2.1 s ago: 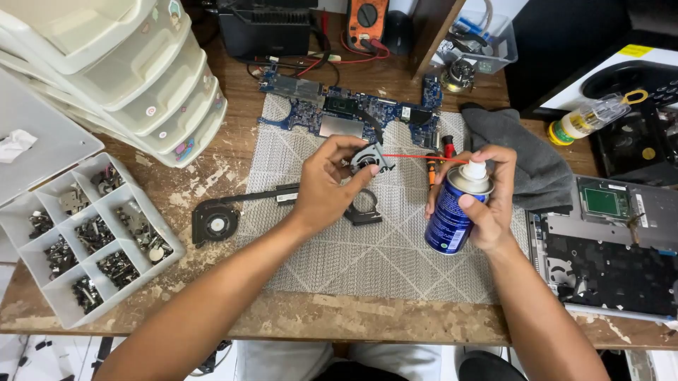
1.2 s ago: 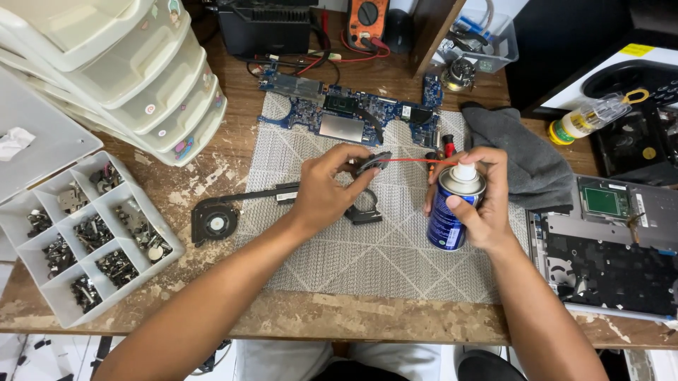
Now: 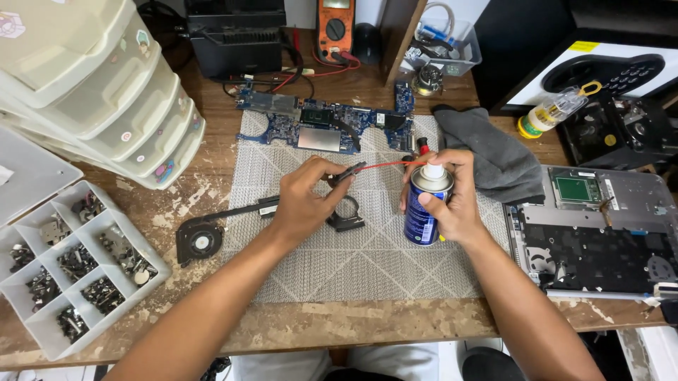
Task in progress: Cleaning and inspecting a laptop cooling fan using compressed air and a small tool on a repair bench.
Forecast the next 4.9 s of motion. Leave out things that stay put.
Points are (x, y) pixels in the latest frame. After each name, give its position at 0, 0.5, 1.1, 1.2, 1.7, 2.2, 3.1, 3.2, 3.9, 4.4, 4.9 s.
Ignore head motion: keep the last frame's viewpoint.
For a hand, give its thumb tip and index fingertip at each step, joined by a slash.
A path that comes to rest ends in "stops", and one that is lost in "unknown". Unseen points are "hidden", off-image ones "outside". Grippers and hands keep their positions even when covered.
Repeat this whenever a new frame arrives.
right hand: (424, 195)/(436, 162) (421, 200)/(432, 167) (419, 203)/(428, 171) (424, 201)/(434, 168) (423, 205)/(435, 172) (415, 206)/(428, 175) stops

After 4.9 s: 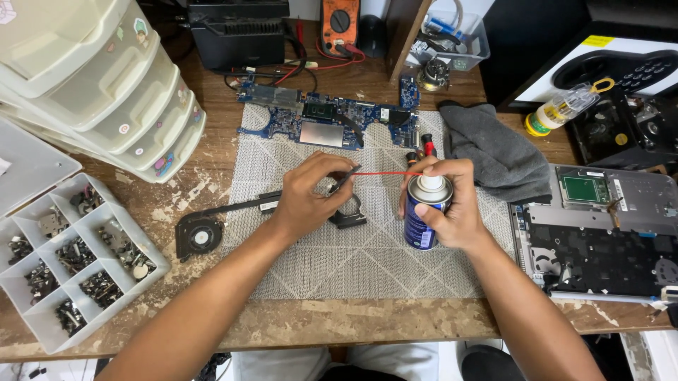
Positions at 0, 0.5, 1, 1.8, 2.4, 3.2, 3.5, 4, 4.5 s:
small silver and black laptop fan: (344, 178) (344, 179) (344, 179) (344, 179) (343, 177) (350, 170) (354, 176) (357, 177) (362, 177)
blue spray can with red straw: (426, 212) (426, 212) (426, 212) (426, 213) (425, 210) (495, 81) (484, 70) (485, 67) (481, 65)
left hand: (356, 176)/(356, 173) (355, 177)/(356, 173) (356, 177)/(356, 173) (355, 176)/(356, 172) (353, 175)/(355, 169) (349, 180)/(356, 178) (351, 187)/(361, 188) (349, 185)/(349, 188) (346, 179)/(354, 179)
right hand: (418, 204)/(431, 175) (418, 205)/(432, 175) (418, 206)/(431, 175) (419, 206)/(432, 175) (418, 210)/(433, 161) (497, 68)/(554, 44) (482, 56)/(525, 42) (479, 65)/(518, 36) (382, 172)/(375, 158)

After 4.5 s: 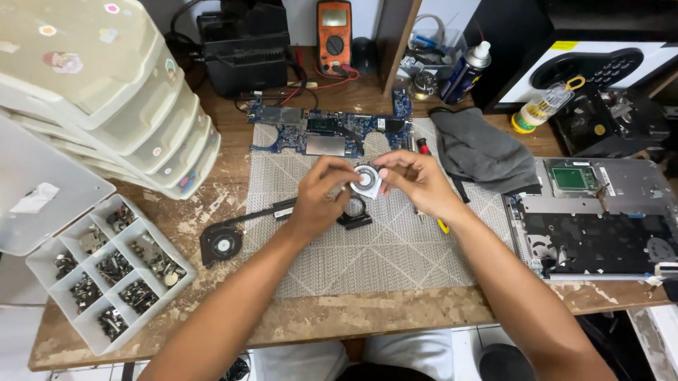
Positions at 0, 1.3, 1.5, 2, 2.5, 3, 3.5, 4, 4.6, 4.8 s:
left hand: (351, 182)/(358, 181) (373, 204)/(367, 157) (370, 201)/(361, 158) (371, 200)/(360, 160) (372, 201)/(359, 158) (375, 204)/(360, 153) (374, 207)/(368, 163) stops
right hand: (383, 174)/(376, 162) (399, 171)/(374, 163) (395, 176)/(368, 166) (403, 174)/(396, 174) (381, 194)/(375, 165) (381, 190)/(369, 168) (386, 199)/(384, 187) (376, 215)/(363, 174) (376, 214)/(371, 172) (376, 217)/(366, 177)

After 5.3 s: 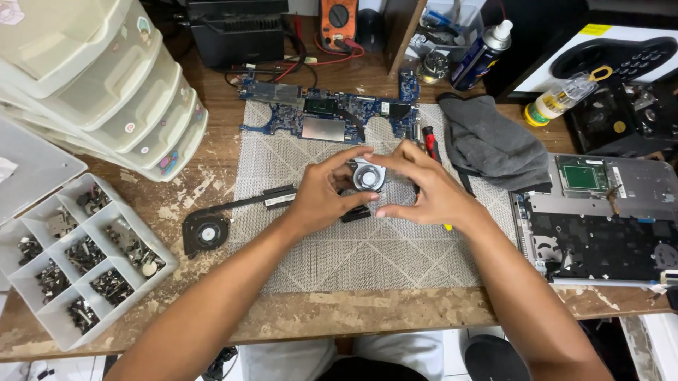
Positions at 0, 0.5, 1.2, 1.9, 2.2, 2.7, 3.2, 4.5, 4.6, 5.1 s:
right hand: (375, 213)/(368, 158) (373, 215)/(369, 157) (414, 166)/(411, 152) (403, 175)/(372, 164) (429, 164)/(430, 181) (413, 174)/(399, 174) (409, 183)/(374, 163) (419, 152)/(429, 169) (435, 129)/(446, 138) (457, 63)/(521, 17)

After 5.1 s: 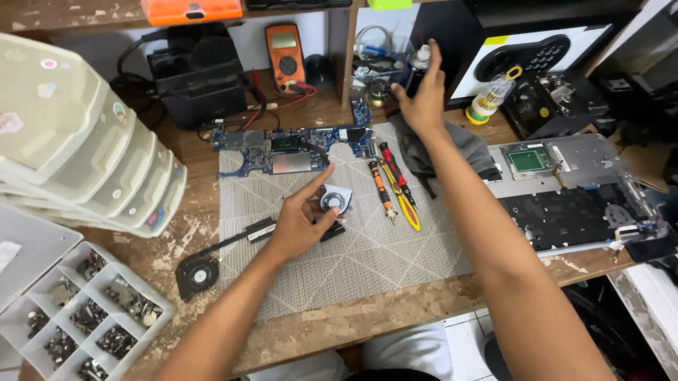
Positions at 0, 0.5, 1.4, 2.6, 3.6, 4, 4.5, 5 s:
small silver and black laptop fan: (335, 200) (340, 201) (333, 187) (325, 184) (328, 191) (330, 195) stops
blue spray can with red straw: (415, 72) (420, 83) (407, 172) (400, 176) (399, 178) stops
left hand: (340, 214)/(331, 164) (340, 215)/(334, 169) (325, 199)/(327, 172) (317, 196)/(320, 171) (322, 196)/(326, 170) (325, 202)/(330, 178) (328, 200)/(328, 179) (330, 202)/(331, 182)
right hand: (394, 85)/(432, 41) (411, 88)/(437, 51) (406, 180)/(405, 133) (398, 182)/(393, 141) (409, 177)/(396, 141) (400, 184)/(385, 146) (396, 186)/(378, 148) (402, 175)/(385, 143)

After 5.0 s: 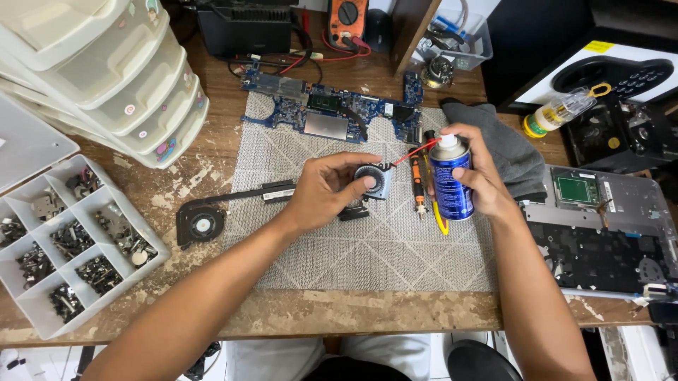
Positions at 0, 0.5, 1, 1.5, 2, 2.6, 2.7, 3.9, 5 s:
small silver and black laptop fan: (370, 180) (370, 182) (372, 189) (375, 191) (363, 162) (366, 163) (368, 164) (360, 167) (357, 166)
left hand: (370, 184)/(377, 161) (370, 180)/(379, 157) (372, 188)/(381, 166) (370, 187)/(377, 178) (358, 168)/(363, 151) (362, 167)/(363, 147) (363, 168)/(365, 148) (362, 167)/(356, 159) (361, 174)/(360, 158)
right hand: (453, 173)/(443, 132) (447, 175)/(434, 136) (454, 180)/(439, 137) (455, 188)/(443, 142) (449, 187)/(452, 144) (447, 177)/(455, 138) (444, 179)/(450, 140) (435, 188)/(436, 150) (430, 190)/(431, 153)

